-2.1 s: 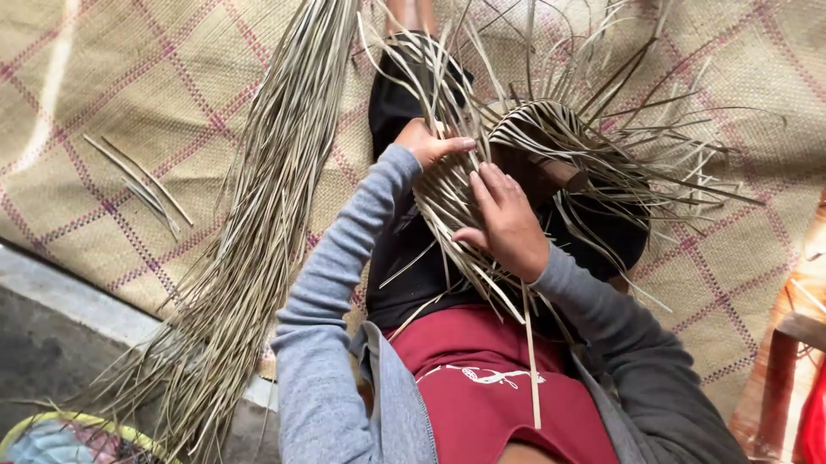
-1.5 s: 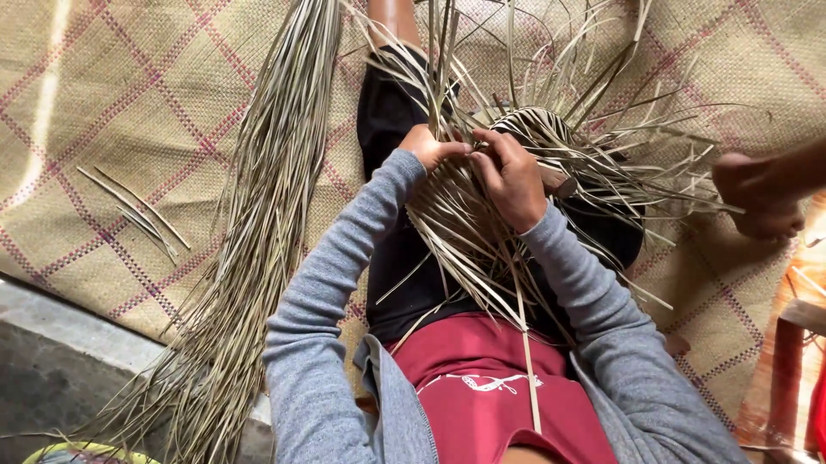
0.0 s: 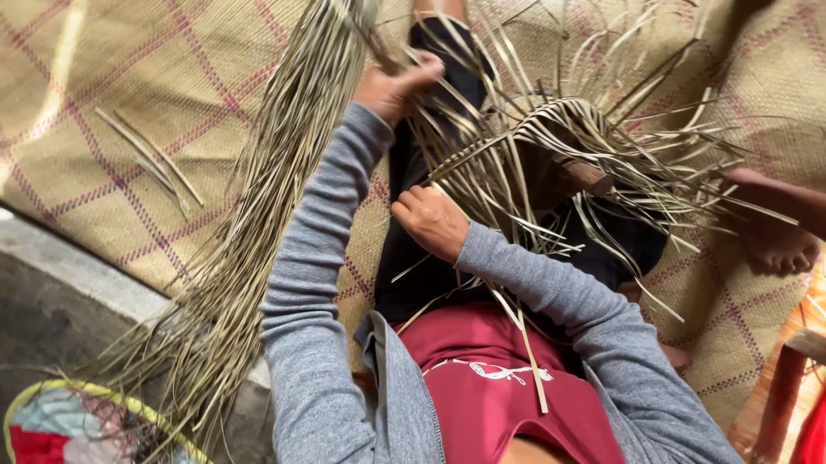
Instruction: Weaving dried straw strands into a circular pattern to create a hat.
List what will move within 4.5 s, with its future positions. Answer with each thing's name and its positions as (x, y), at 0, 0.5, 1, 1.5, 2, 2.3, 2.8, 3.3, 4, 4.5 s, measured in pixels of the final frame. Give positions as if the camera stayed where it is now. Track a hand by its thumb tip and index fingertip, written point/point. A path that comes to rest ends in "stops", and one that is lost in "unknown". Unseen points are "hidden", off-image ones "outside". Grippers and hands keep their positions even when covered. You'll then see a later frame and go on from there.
partly woven straw hat: (532, 165) (512, 165) (505, 170) stops
left hand: (436, 72)/(434, 65) (424, 171)/(426, 161) (422, 172)/(422, 169) (424, 170)/(424, 164) (399, 163)/(437, 156) (426, 171)/(423, 166) stops
right hand: (401, 213)/(404, 211) (387, 202)/(393, 204) (422, 161)/(423, 167) (431, 160)/(442, 157) (427, 166)/(440, 158) (429, 164)/(442, 155) (445, 144)/(452, 141) (499, 147)/(502, 144) (436, 169)/(433, 165) (495, 194)/(454, 151)

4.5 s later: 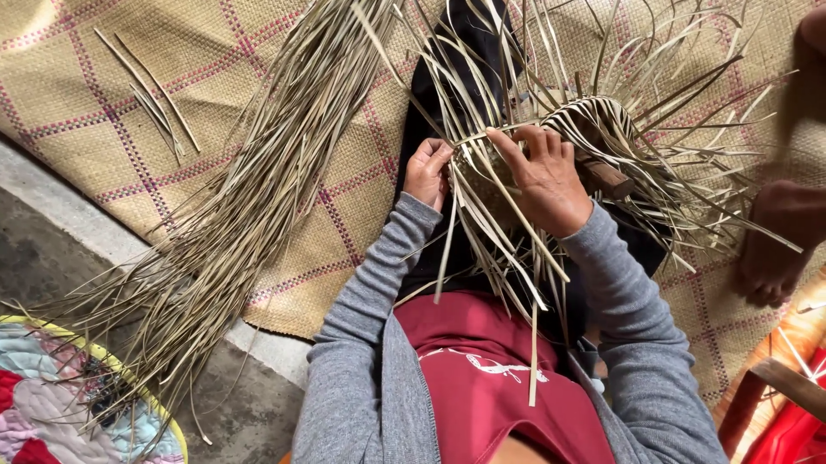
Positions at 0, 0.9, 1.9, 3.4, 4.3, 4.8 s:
left hand: (447, 143)/(446, 145) (448, 141)/(454, 142) (452, 152)/(454, 147) (454, 142)/(456, 140) (470, 137)/(467, 137) (473, 142)/(471, 137)
right hand: (520, 183)/(492, 129) (443, 152)/(451, 110) (458, 156)/(460, 152) (465, 153)/(463, 155) (479, 158)/(483, 159) (490, 154)/(479, 145)

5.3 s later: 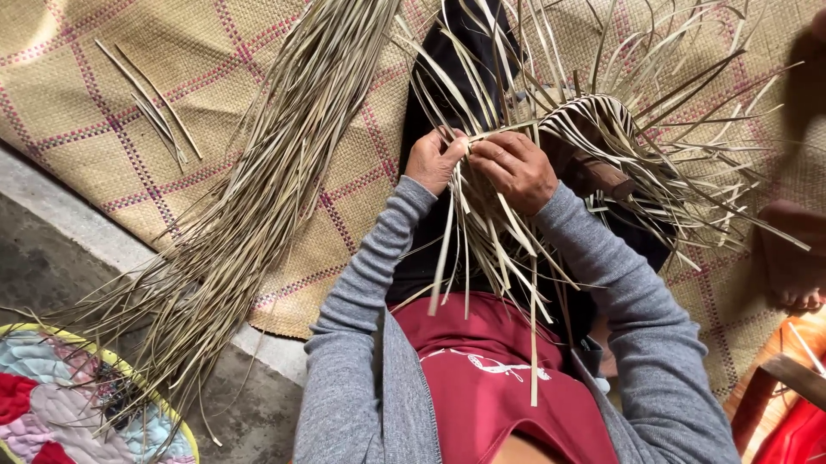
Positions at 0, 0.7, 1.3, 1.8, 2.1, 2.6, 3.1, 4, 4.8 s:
right hand: (476, 157)/(471, 156) (473, 163)/(474, 160) (482, 154)/(476, 150) (475, 168)/(472, 165) (460, 129)/(468, 129) (472, 130)/(474, 124) (483, 163)/(472, 162) (486, 164)/(480, 158) (461, 106)/(486, 107)

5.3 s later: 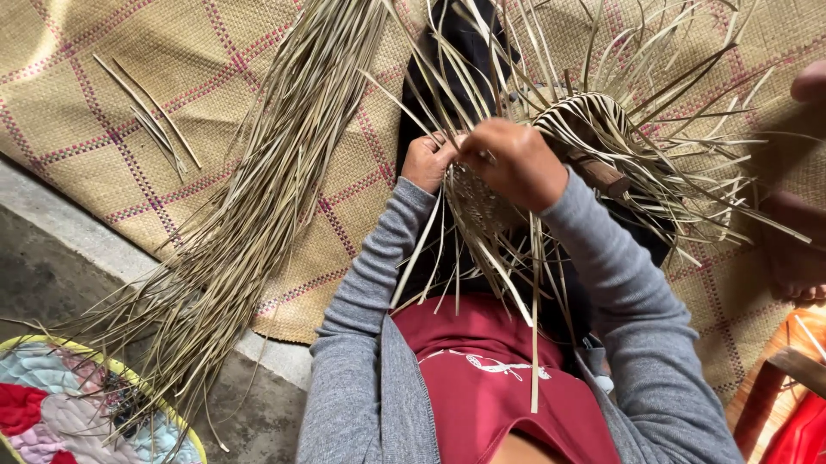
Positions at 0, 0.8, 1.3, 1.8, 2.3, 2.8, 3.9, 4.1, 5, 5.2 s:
left hand: (466, 138)/(464, 148) (472, 139)/(471, 138) (466, 143)/(474, 133) (478, 140)/(473, 134) (483, 141)/(480, 141) (478, 143)/(481, 140) (493, 141)/(481, 139) (496, 143)/(487, 141) (486, 142)/(485, 133) (489, 144)/(487, 135)
right hand: (467, 148)/(470, 152) (489, 140)/(490, 139) (470, 112)/(477, 116) (476, 102)/(489, 108) (487, 174)/(485, 175) (484, 116)/(489, 120) (514, 158)/(510, 149) (510, 150)/(507, 151) (496, 120)/(504, 118) (494, 138)/(501, 131)

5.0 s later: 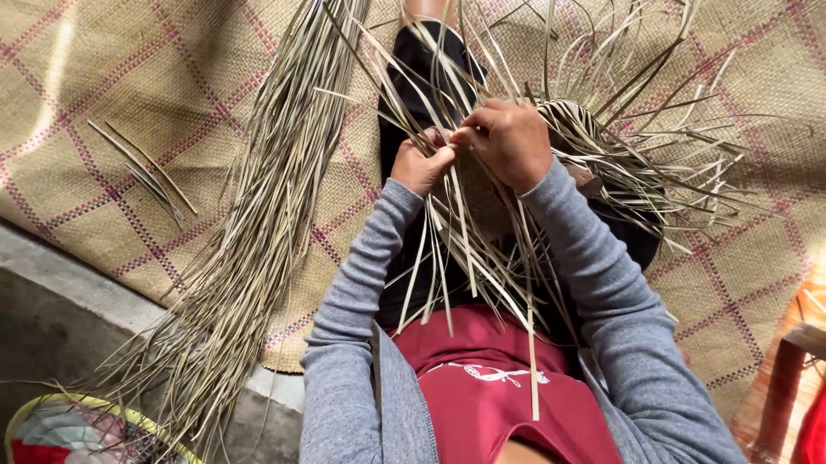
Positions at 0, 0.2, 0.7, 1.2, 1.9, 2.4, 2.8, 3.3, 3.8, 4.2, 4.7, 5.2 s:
right hand: (463, 129)/(470, 127) (464, 147)/(468, 140) (479, 150)/(474, 145) (481, 157)/(475, 155) (482, 160)/(475, 160) (457, 102)/(459, 108) (474, 125)/(482, 120) (469, 124)/(475, 116) (483, 170)/(473, 171) (490, 141)/(487, 140) (479, 125)/(483, 126) (491, 153)/(483, 150)

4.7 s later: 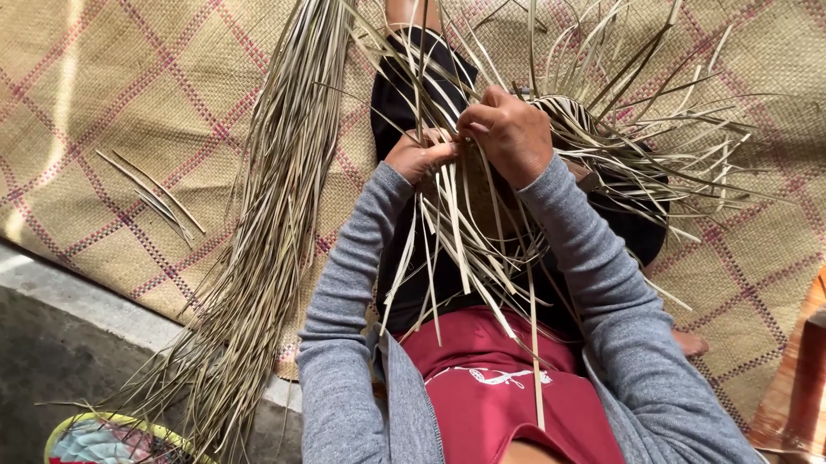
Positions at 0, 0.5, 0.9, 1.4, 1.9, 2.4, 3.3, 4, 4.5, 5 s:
left hand: (462, 152)/(459, 146) (463, 151)/(460, 145) (455, 153)/(461, 144) (456, 143)/(454, 136) (460, 143)/(455, 136) (461, 147)/(456, 144) (469, 145)/(466, 142) (462, 140)/(459, 139) (474, 139)/(463, 139) (470, 143)/(468, 146)
right hand: (469, 124)/(472, 125) (481, 152)/(473, 150) (456, 112)/(458, 102) (448, 95)/(466, 95) (462, 170)/(466, 167) (490, 273)/(479, 276) (489, 154)/(477, 132) (462, 89)/(455, 91) (473, 153)/(473, 160) (468, 123)/(475, 129)

